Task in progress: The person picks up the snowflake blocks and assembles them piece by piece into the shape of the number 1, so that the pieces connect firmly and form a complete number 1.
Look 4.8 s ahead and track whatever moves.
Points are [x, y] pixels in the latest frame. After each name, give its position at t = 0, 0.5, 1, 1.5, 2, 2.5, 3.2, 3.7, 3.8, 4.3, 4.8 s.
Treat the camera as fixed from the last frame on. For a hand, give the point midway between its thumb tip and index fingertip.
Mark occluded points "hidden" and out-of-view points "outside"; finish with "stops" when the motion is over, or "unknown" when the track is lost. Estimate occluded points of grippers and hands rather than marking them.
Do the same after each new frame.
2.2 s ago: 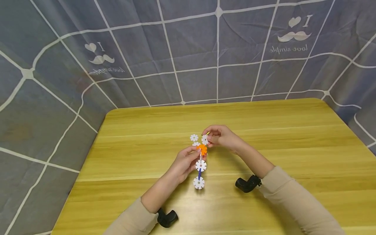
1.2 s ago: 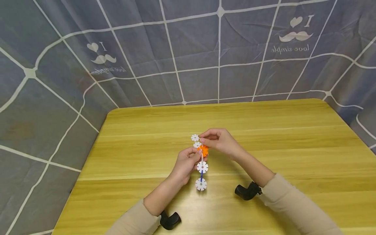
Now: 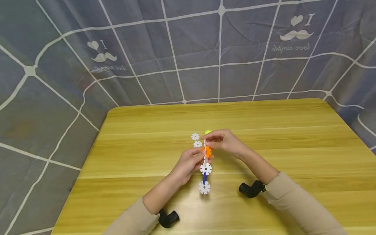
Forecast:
chain of snowflake blocks: [206, 165] [202, 166] [200, 167] stops
yellow-green snowflake block: [208, 132] [208, 132] [208, 132] [208, 132] [209, 133] [210, 135] [200, 138] stops
left hand: [206, 152] [205, 150] [203, 149] [200, 147] stops
right hand: [203, 142] [202, 145] [206, 142] [214, 135] [207, 134] [208, 134] [198, 136] [199, 136] stops

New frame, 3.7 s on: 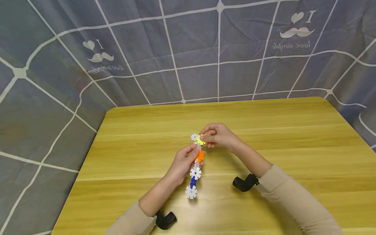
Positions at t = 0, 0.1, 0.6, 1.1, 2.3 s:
yellow-green snowflake block: [201, 140] [201, 140] [200, 142] [200, 141] [192, 136]

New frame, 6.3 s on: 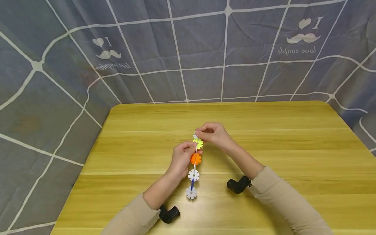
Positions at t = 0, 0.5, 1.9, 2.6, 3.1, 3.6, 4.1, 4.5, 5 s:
white snowflake block: [197, 134] [201, 134] [195, 140] [192, 140] [193, 139] [194, 140] [195, 140] [196, 140] [197, 143]

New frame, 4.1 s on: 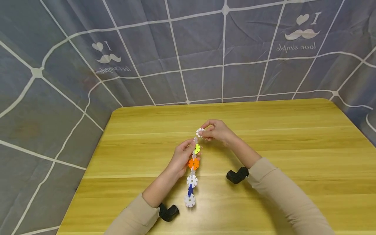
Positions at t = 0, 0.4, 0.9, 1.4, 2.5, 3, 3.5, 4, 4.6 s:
chain of snowflake blocks: [193, 172] [193, 173] [193, 175] [192, 172] [200, 166] [195, 158] [197, 155] [200, 152] [202, 147]
white snowflake block: [194, 155] [195, 156] [196, 157] [196, 155] [199, 152] [192, 145] [194, 142] [198, 140] [200, 136]
yellow-green snowflake block: [197, 149] [198, 149] [199, 151] [199, 147] [200, 145] [192, 137] [192, 135] [197, 134] [200, 130]
white snowflake block: [196, 140] [197, 141] [198, 143] [198, 140] [198, 137] [189, 131] [188, 129] [195, 128] [198, 124]
white snowflake block: [200, 133] [198, 133] [199, 138] [199, 135] [197, 131] [187, 125] [186, 123] [194, 122] [197, 118]
left hand: [195, 141] [196, 141] [198, 143] [198, 139] [195, 135] [187, 129] [185, 127] [191, 128] [195, 125]
right hand: [198, 132] [196, 132] [197, 133] [197, 131] [199, 128] [200, 143] [196, 152] [200, 149] [202, 146]

